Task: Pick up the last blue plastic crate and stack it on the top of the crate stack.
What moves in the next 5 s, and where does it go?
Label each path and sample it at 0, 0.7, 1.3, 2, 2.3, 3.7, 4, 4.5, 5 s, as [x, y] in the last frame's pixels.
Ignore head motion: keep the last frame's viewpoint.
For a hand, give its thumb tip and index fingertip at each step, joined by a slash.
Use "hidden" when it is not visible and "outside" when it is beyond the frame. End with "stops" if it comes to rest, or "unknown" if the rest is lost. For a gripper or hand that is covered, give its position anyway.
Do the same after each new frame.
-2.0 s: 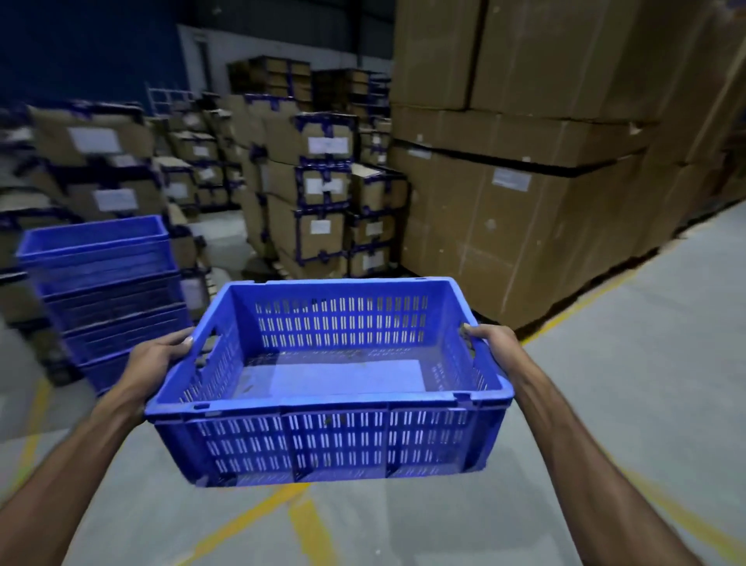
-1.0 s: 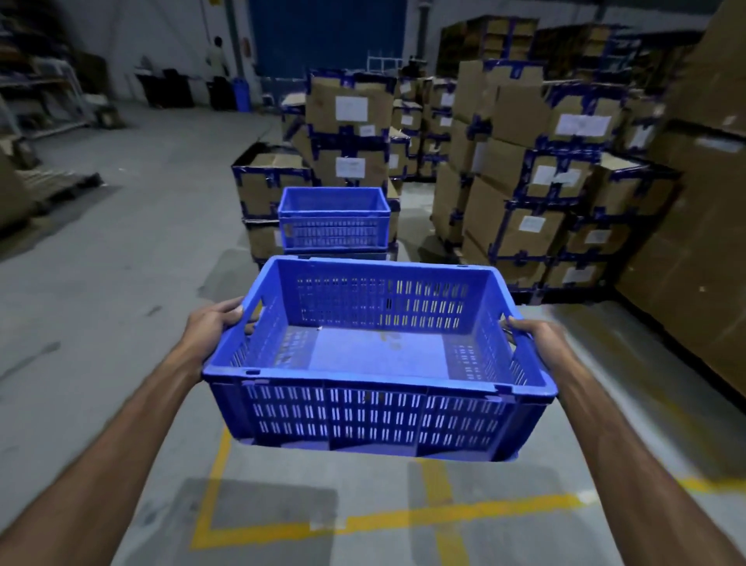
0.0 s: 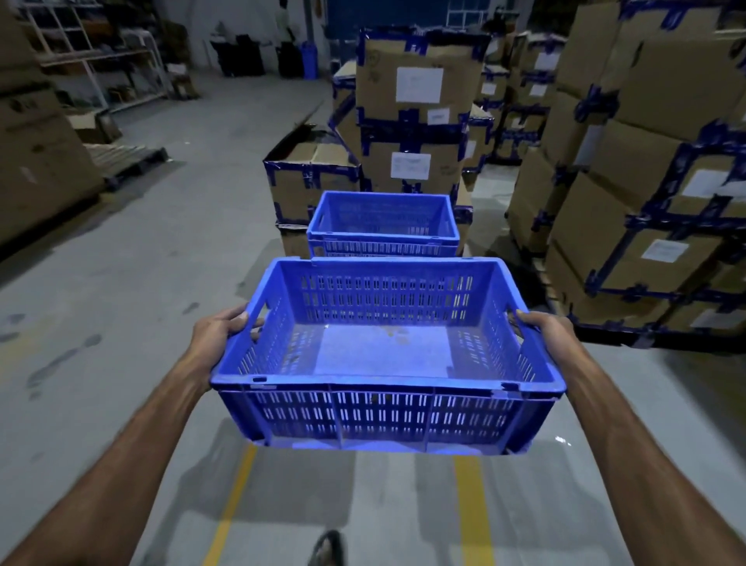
blue slotted plastic crate: [388, 354] [364, 207] [385, 176] [386, 175] stops
left hand: [245, 319]/[256, 306] [265, 176]/[274, 170] [303, 153]/[310, 149] [312, 157]/[315, 156] [308, 155]/[316, 155] [308, 218]/[306, 220] stops
right hand: [512, 314]/[505, 321] [464, 183]/[459, 189] [462, 158]/[459, 164] [459, 161]/[454, 166] [462, 158]/[453, 166] [456, 223]/[457, 226] stops

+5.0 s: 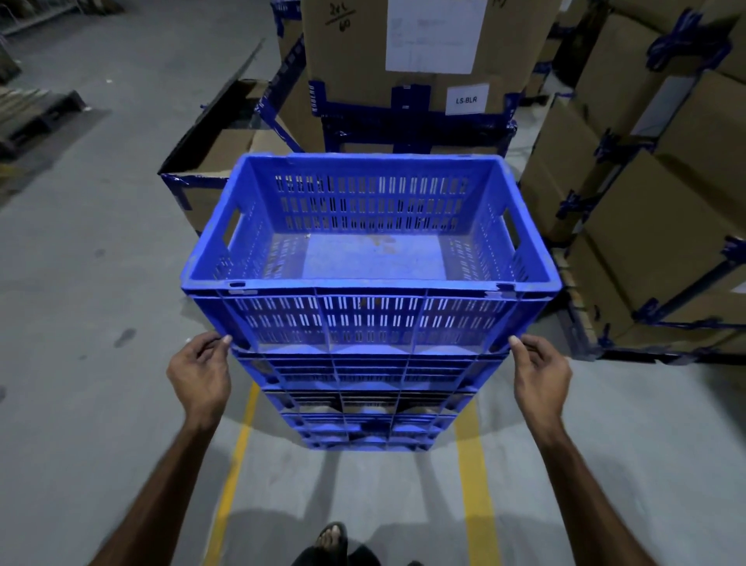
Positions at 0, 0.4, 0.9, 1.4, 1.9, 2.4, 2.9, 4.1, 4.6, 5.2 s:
left hand: [228, 338]/[225, 337] [227, 339]/[224, 339] [227, 338]/[226, 336] [229, 338]/[230, 363] [233, 344]/[239, 348] [236, 344]/[241, 359] [235, 342]/[239, 360] [270, 213]/[250, 179] [266, 218]/[241, 168] [261, 214]/[238, 160]
right hand: [513, 339]/[512, 339] [511, 338]/[512, 339] [512, 336]/[511, 338] [505, 342]/[495, 347] [504, 343]/[492, 345] [508, 342]/[499, 350] [504, 342]/[493, 343] [487, 203]/[509, 200] [487, 214]/[512, 202] [483, 212]/[513, 206]

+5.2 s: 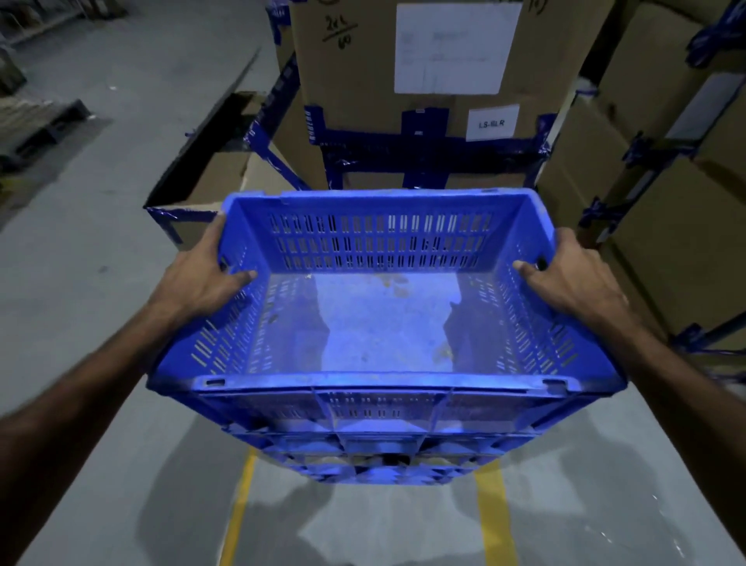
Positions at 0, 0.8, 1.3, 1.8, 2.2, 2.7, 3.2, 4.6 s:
left hand: [252, 271]/[225, 210] [269, 269]/[231, 203] [408, 233]/[400, 194] [417, 237]/[393, 196] [423, 233]/[396, 195] [419, 230]/[397, 192] [362, 239]/[346, 171] [223, 260]/[215, 237]
right hand: [517, 265]/[553, 256] [513, 256]/[558, 227] [297, 386]/[333, 376] [297, 398]/[345, 387] [291, 404]/[345, 387] [295, 397]/[345, 379] [371, 310]/[385, 309] [552, 261]/[548, 255]

